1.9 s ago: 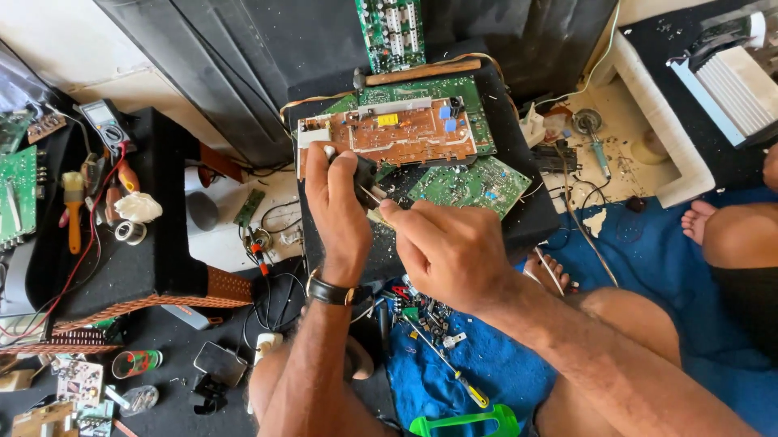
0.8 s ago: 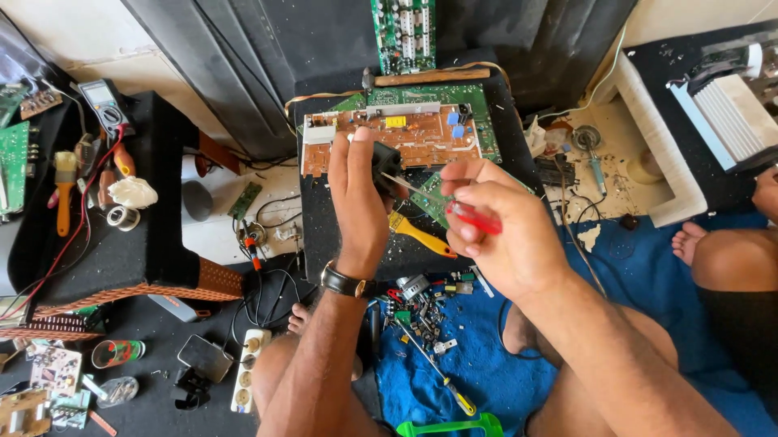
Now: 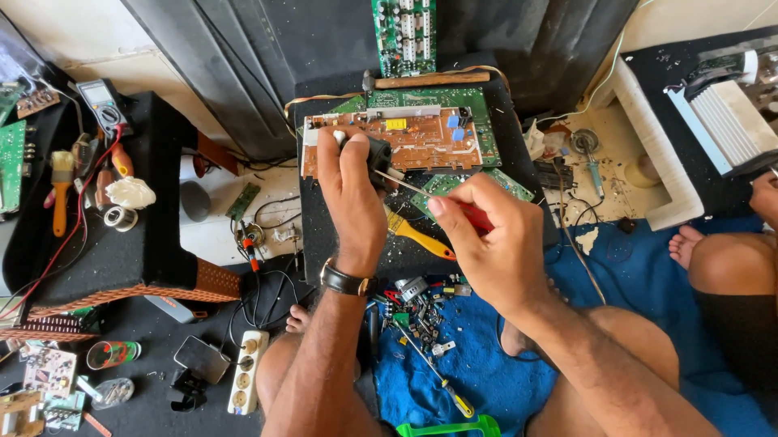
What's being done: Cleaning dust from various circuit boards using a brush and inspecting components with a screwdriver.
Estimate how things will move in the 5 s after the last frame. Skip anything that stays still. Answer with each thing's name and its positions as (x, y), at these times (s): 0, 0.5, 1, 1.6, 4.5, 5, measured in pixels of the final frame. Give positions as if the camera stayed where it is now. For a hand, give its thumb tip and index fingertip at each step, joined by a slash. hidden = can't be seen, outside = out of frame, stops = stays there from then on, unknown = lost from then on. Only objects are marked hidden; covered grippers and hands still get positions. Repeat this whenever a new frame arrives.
black plastic transformer component: (377, 160) (373, 159) (396, 161) (409, 161) (342, 210) (349, 197)
red-handled screwdriver: (462, 209) (438, 210) (434, 219) (405, 205) hidden hidden
left hand: (353, 137)/(366, 140) (342, 135)/(357, 135) (355, 139)/(362, 143) (364, 139)/(377, 138) (371, 221)/(349, 214) (365, 200)/(349, 199)
right hand: (436, 196)/(444, 216) (422, 200)/(436, 216) (425, 206)/(424, 224) (421, 217)/(408, 218) unknown

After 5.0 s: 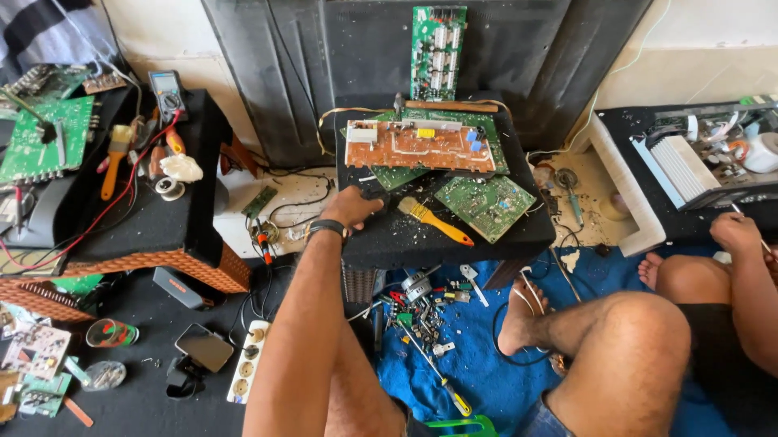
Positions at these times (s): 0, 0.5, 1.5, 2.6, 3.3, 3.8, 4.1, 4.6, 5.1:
black plastic transformer component: (373, 194) (371, 210) (381, 200) stops
long brown circuit board with green underside: (421, 146) (421, 146) (417, 147) (443, 134) (442, 107) (440, 113) (439, 136) (438, 162) (430, 168)
flat metal blade: hidden hidden hidden (471, 187) (485, 172) (528, 188) (487, 199) hidden hidden
left hand: (379, 206)/(363, 206) (380, 205)/(362, 209) (343, 171)/(328, 165) (361, 164)/(365, 148) (378, 111)/(381, 109) (337, 110)/(338, 123) (341, 124)/(339, 144) (351, 140)/(346, 153) (345, 152)/(342, 162)
right hand: (569, 431)/(568, 428) (527, 331)/(528, 331) (432, 283)/(424, 257) (485, 191)/(490, 194) (504, 171)/(507, 172) (538, 159)/(536, 156) (491, 185)/(486, 188) (452, 244)/(463, 258) (458, 245)/(460, 235)

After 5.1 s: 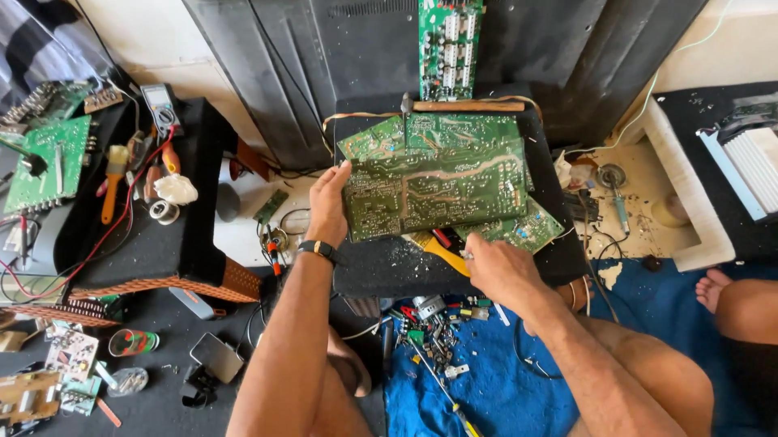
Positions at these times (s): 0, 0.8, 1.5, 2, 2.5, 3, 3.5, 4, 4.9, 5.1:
long brown circuit board with green underside: (435, 189) (447, 175) (504, 156) (473, 237) (465, 247) (462, 242) (467, 211) (439, 209) (442, 196) (432, 158)
flat metal blade: hidden (483, 267) (530, 196) (491, 245) (480, 242) (476, 240) (473, 211) (487, 199) (483, 201) (505, 225)
left hand: (345, 164)/(342, 175) (344, 146)/(346, 155) (380, 155)/(393, 154) (389, 160)/(418, 162) (385, 147)/(428, 161) (378, 140)/(407, 156) (391, 167)/(412, 157) (359, 147)/(377, 142) (360, 147)/(393, 119) (328, 140)/(344, 110)
right hand: (471, 271)/(473, 259) (470, 245)/(469, 244) (560, 178)/(563, 177) (498, 215)/(499, 213) (479, 222)/(478, 223) (471, 217)/(471, 219) (466, 189)/(470, 187) (500, 167)/(494, 164) (478, 160)/(477, 155) (496, 186)/(489, 185)

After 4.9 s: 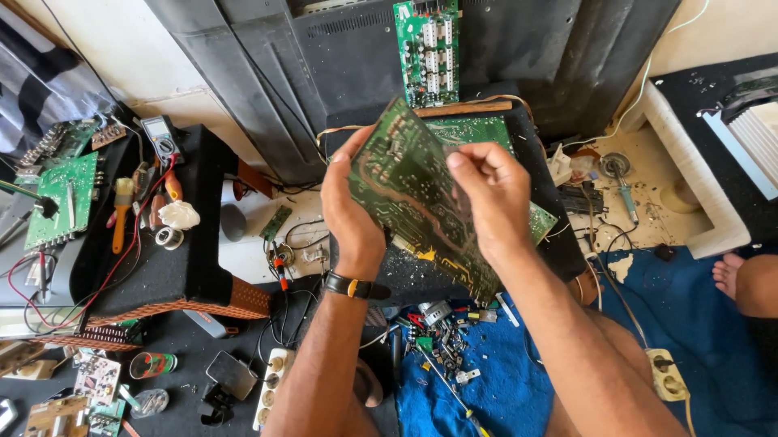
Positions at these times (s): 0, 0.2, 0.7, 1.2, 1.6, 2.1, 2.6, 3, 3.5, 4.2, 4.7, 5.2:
long brown circuit board with green underside: (421, 197) (408, 162) (414, 151) (453, 142) (448, 177) (409, 141) (418, 168) (433, 179) (435, 185) (333, 116) (302, 138) (295, 130)
flat metal blade: (462, 198) (485, 219) (448, 243) (481, 202) (491, 217) (510, 206) (513, 210) hidden hidden (482, 221) (483, 222) (493, 201)
left hand: (337, 158)/(367, 129) (307, 155)/(321, 126) (314, 163)/(315, 142) (379, 192)/(348, 134) (331, 159)/(407, 173) (361, 191)/(363, 170) (381, 197)/(386, 193) (399, 197)/(410, 212) (412, 200)/(414, 218) (423, 189)/(418, 177) (384, 183)/(369, 170) (373, 185)/(353, 171)
right hand: (452, 160)/(452, 154) (472, 182)/(467, 182) (440, 209)/(442, 212) (504, 164)/(502, 171) (486, 177)/(488, 184) (509, 170)/(513, 173) (506, 177)/(507, 175) (483, 197)/(483, 193) (470, 209)/(467, 206) (471, 189)/(470, 181) (471, 190)/(470, 185) (465, 192)/(466, 184)

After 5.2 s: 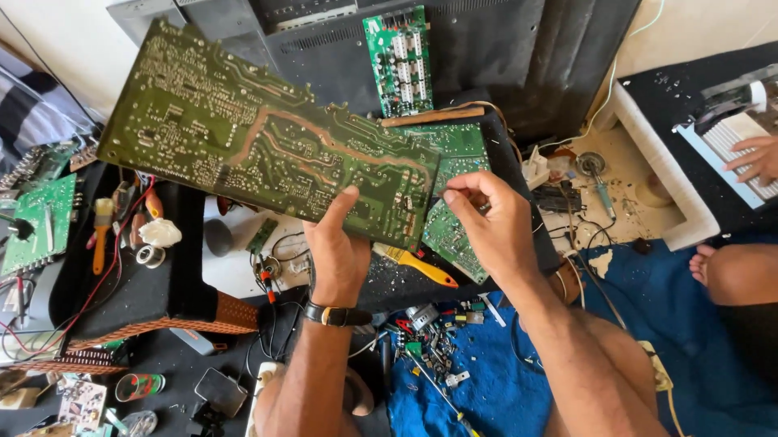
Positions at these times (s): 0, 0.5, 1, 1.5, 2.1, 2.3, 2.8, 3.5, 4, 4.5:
long brown circuit board with green underside: (270, 140) (273, 150) (264, 137) (266, 141) (264, 143) (269, 142) (319, 153) (396, 182) (397, 194) (408, 196)
flat metal blade: (474, 203) (455, 207) (449, 210) (449, 213) (450, 214) (453, 212) (466, 228) (486, 231) (494, 228) (501, 226)
left hand: (353, 191)/(333, 179) (342, 202)/(325, 188) (339, 196)/(321, 185) (338, 197)/(323, 188) (336, 199)/(320, 194) (338, 199)/(323, 194) (351, 190)/(339, 195) (377, 189)/(390, 187) (394, 200)/(421, 239) (428, 252)/(407, 263)
right hand: (446, 195)/(447, 186) (432, 199)/(436, 199) (427, 207)/(427, 205) (427, 208)/(426, 207) (427, 211)/(427, 210) (430, 210)/(431, 209) (449, 195)/(451, 193) (466, 203)/(463, 203) (489, 189)/(487, 193) (477, 209)/(480, 208)

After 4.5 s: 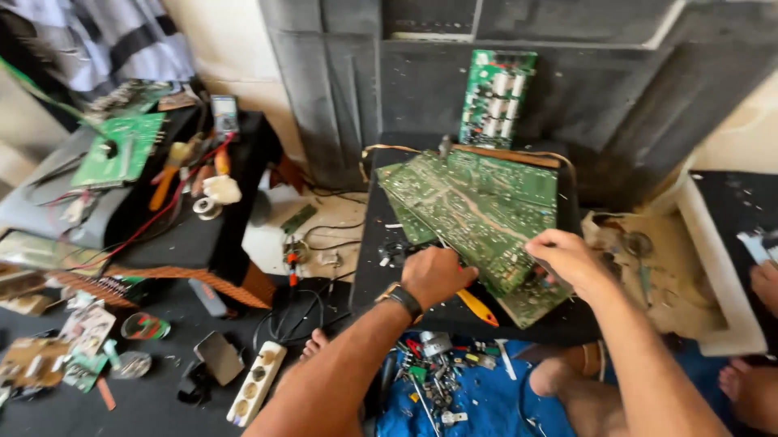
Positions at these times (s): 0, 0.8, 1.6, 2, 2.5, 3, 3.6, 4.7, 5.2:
long brown circuit board with green underside: (468, 216) (463, 219) (460, 219) (457, 220) (451, 215) stops
flat metal blade: (546, 269) (547, 277) (558, 275) (539, 262) (537, 263) (519, 266) stops
left hand: (474, 273)/(449, 279) (481, 291)/(476, 237) (487, 291)/(479, 235) (500, 301)/(492, 230) (502, 297)/(497, 230) (509, 303)/(501, 232) stops
right hand: (527, 247)/(529, 247) (539, 273)/(537, 263) (541, 256)/(540, 250) (536, 263)/(534, 255) (540, 266)/(537, 259) (535, 256)/(533, 252) stops

